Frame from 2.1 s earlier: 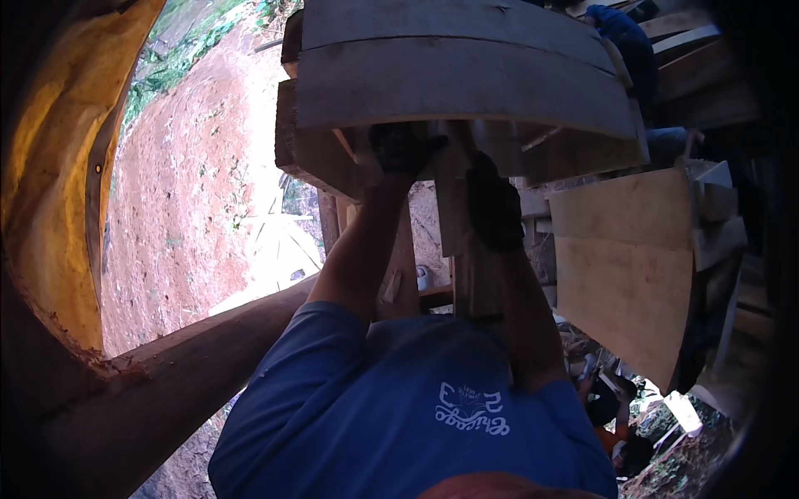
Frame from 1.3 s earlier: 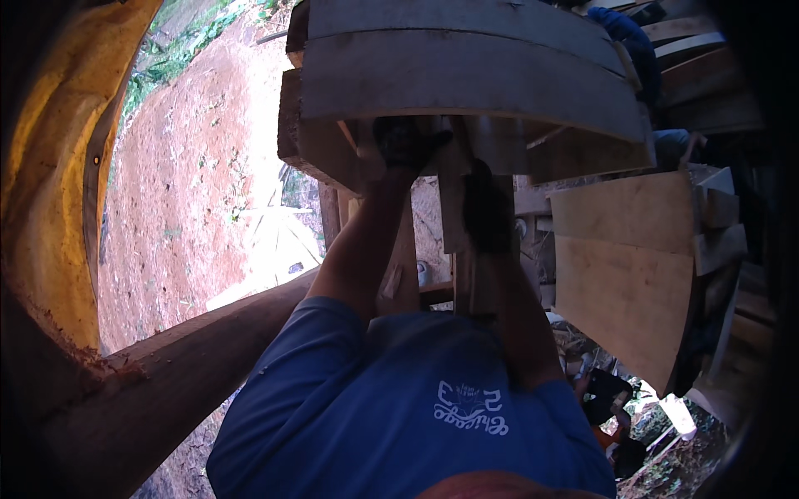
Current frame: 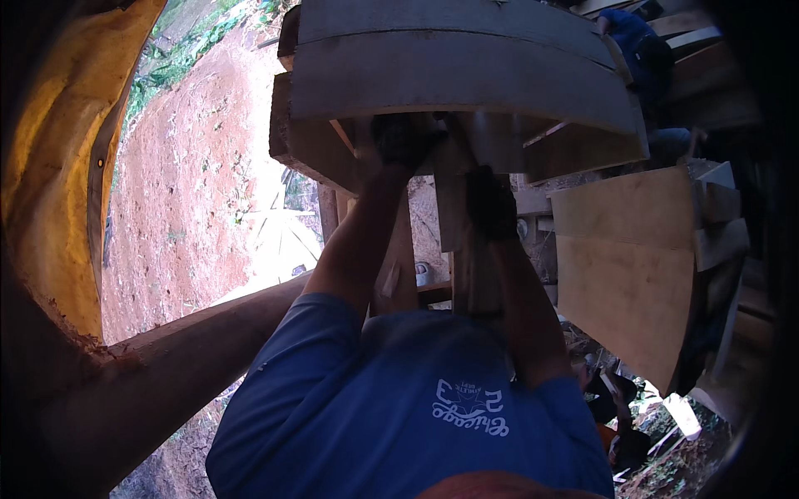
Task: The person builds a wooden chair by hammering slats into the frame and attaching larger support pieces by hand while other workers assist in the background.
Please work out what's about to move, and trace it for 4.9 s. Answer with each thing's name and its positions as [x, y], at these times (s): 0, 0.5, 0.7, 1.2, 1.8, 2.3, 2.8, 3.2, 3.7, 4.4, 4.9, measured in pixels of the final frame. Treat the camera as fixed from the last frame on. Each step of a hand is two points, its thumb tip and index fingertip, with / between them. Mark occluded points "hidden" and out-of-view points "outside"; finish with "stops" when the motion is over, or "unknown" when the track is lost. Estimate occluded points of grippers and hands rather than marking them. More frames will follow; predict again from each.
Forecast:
left hand: [445, 131]/[407, 96] [456, 200]/[432, 199] [447, 182]/[438, 193] [451, 184]/[440, 193] [451, 186]/[441, 193] [453, 190]/[450, 194] [451, 188]/[448, 195] [448, 191]/[444, 191] [453, 194]/[448, 190] [443, 190]/[439, 191] [443, 223]/[441, 186]
right hand: [471, 179]/[475, 169] [471, 178]/[478, 177] [471, 180]/[477, 177] [471, 170]/[480, 173] [467, 172]/[477, 172] [467, 176]/[473, 172] [469, 176]/[475, 171] [465, 170]/[479, 173] [476, 164]/[484, 175] [470, 157]/[479, 159] [467, 165]/[476, 171]

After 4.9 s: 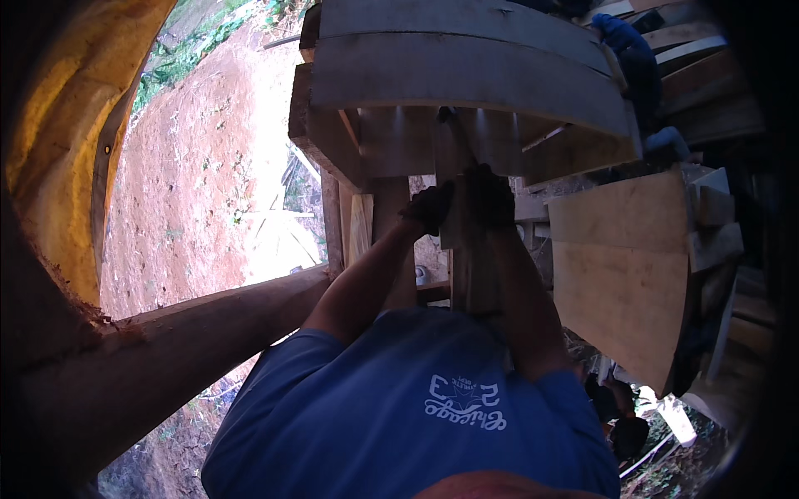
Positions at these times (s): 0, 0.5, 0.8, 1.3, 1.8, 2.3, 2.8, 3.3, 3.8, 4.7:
claw hammer with wooden handle: [462, 145] [472, 139] [464, 144] [469, 141] [475, 172] [478, 239] [486, 234] [513, 235] [537, 290] [535, 289]
left hand: [443, 225]/[441, 190] [447, 202]/[443, 191] [447, 207]/[444, 191] [446, 213]/[442, 193] [436, 213]/[443, 187] [442, 243]/[438, 219] [441, 229]/[435, 223] [445, 227]/[433, 222] [478, 213]/[487, 204] [466, 210]/[469, 205]
right hand: [469, 167]/[477, 174] [477, 166]/[484, 168] [465, 171]/[477, 175] [473, 167]/[481, 173] [477, 217]/[483, 209] [473, 283]/[475, 262] [462, 288]/[467, 263] [491, 279]/[494, 267] [511, 318]/[515, 310] [511, 318]/[515, 307]

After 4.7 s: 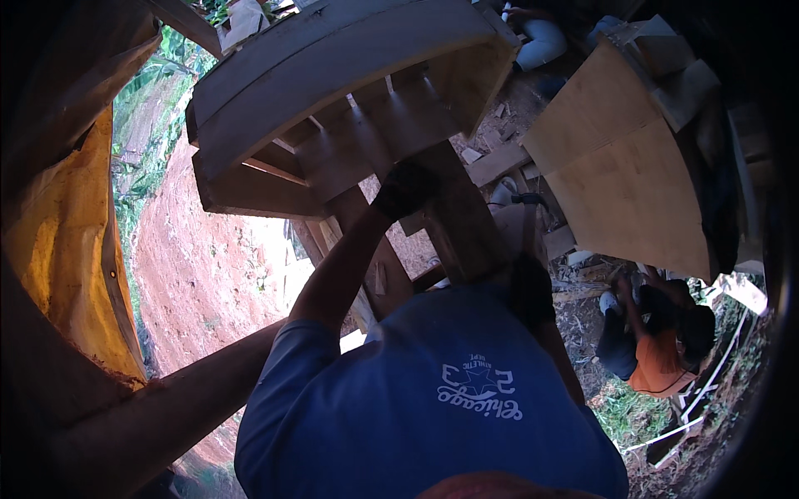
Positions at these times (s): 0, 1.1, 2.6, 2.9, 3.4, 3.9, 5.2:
claw hammer with wooden handle: [528, 233] [527, 233] [523, 231] [519, 227] [469, 191] [402, 155] [401, 153]
left hand: [430, 189]/[432, 182] [376, 145]/[375, 136] [375, 146]/[374, 137] [376, 146]/[375, 138] [379, 150]/[380, 143] stops
right hand: [516, 273]/[516, 259] [515, 276]/[519, 258] [510, 275]/[512, 259] [511, 275]/[511, 259] [486, 247]/[478, 226] [433, 195]/[424, 179] [425, 197]/[420, 180]

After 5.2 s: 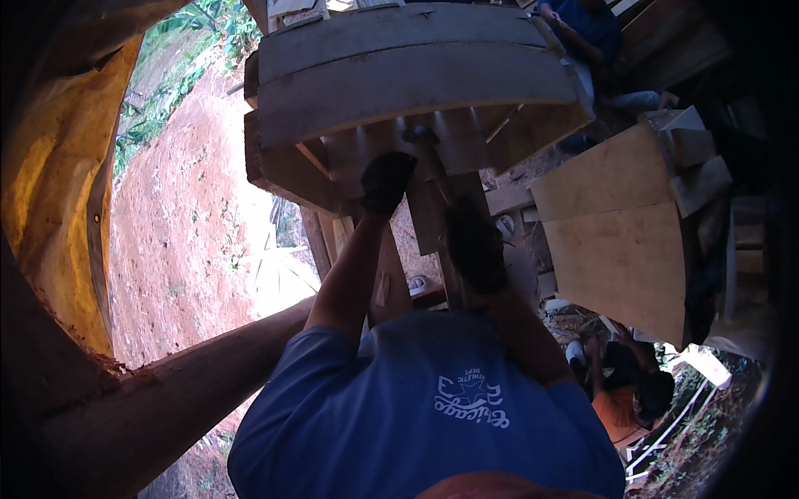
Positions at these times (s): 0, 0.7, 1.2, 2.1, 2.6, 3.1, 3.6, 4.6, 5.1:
claw hammer with wooden handle: [438, 173] [455, 175] [444, 170] [437, 183] [452, 159] [441, 183] [448, 160] [453, 155] [437, 183]
left hand: [412, 162]/[408, 159] [412, 170]/[404, 161] [435, 226]/[416, 222] [434, 249]/[433, 221] stops
right hand: [451, 222]/[450, 204] [462, 228]/[461, 214] [453, 228]/[456, 214] [454, 224]/[456, 212] [455, 214]/[466, 219] [458, 221]/[461, 208] [459, 221]/[462, 209] [463, 214]/[469, 204] [453, 217]/[460, 209]

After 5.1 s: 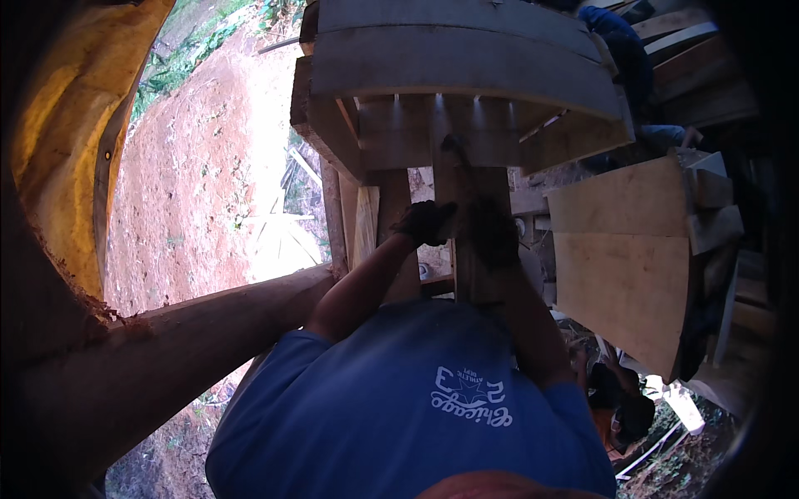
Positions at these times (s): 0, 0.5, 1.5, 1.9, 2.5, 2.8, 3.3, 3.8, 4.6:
claw hammer with wooden handle: [466, 173] [485, 146] [468, 163] [462, 124] [478, 166] [464, 181] [581, 195] [671, 174] [614, 70]
left hand: [443, 241]/[451, 206] [457, 215]/[439, 216] [443, 243]/[456, 204] [442, 243]/[454, 205] [440, 242]/[450, 202] [437, 233]/[444, 200] [370, 151]/[318, 150] [354, 140]/[333, 143] [356, 149]/[338, 154]
right hand: [476, 209]/[484, 203] [476, 198]/[488, 198] [474, 196]/[483, 197] [475, 153]/[484, 158] [471, 214]/[484, 204] [470, 228]/[473, 214] [546, 227]/[566, 235] [638, 196]/[644, 200] [605, 95]/[603, 88]

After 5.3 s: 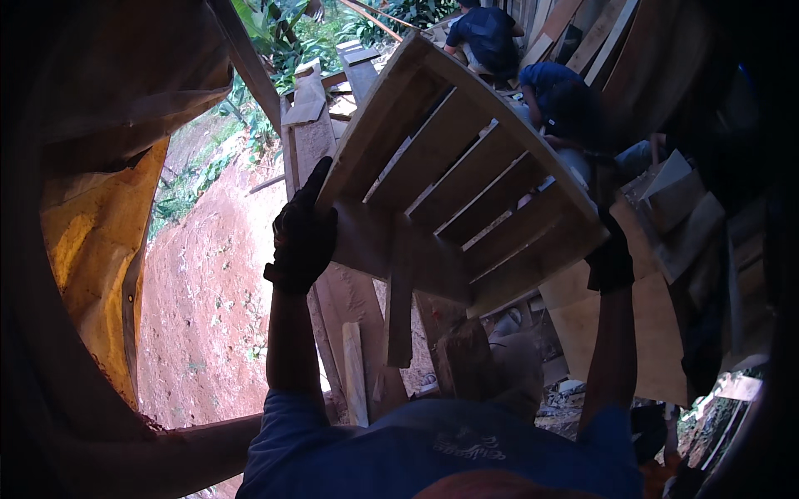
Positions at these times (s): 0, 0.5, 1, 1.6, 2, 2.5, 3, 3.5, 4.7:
claw hammer with wooden handle: [597, 195] [496, 227] [480, 247] [297, 130] [296, 133] [319, 126] [387, 130] hidden hidden
slatted wooden chair frame: [456, 187] [363, 195] [325, 223] [323, 236] [321, 236] [335, 233] [346, 224] [432, 187] [467, 228]
left hand: [326, 215]/[325, 164] [234, 178]/[267, 121] [250, 181]/[275, 147] [258, 195]/[256, 169] [426, 368]/[422, 359] [337, 333]/[333, 322] [307, 304]/[307, 292] [233, 202]/[232, 188] [370, 244]/[352, 229]
right hand: [591, 231]/[591, 209] [494, 238]/[478, 241] [469, 264]/[474, 273] [290, 129]/[338, 90] [312, 130]/[339, 105] [350, 130]/[334, 119] [437, 160]/[445, 152] [540, 222]/[554, 219] [553, 290]/[572, 289]

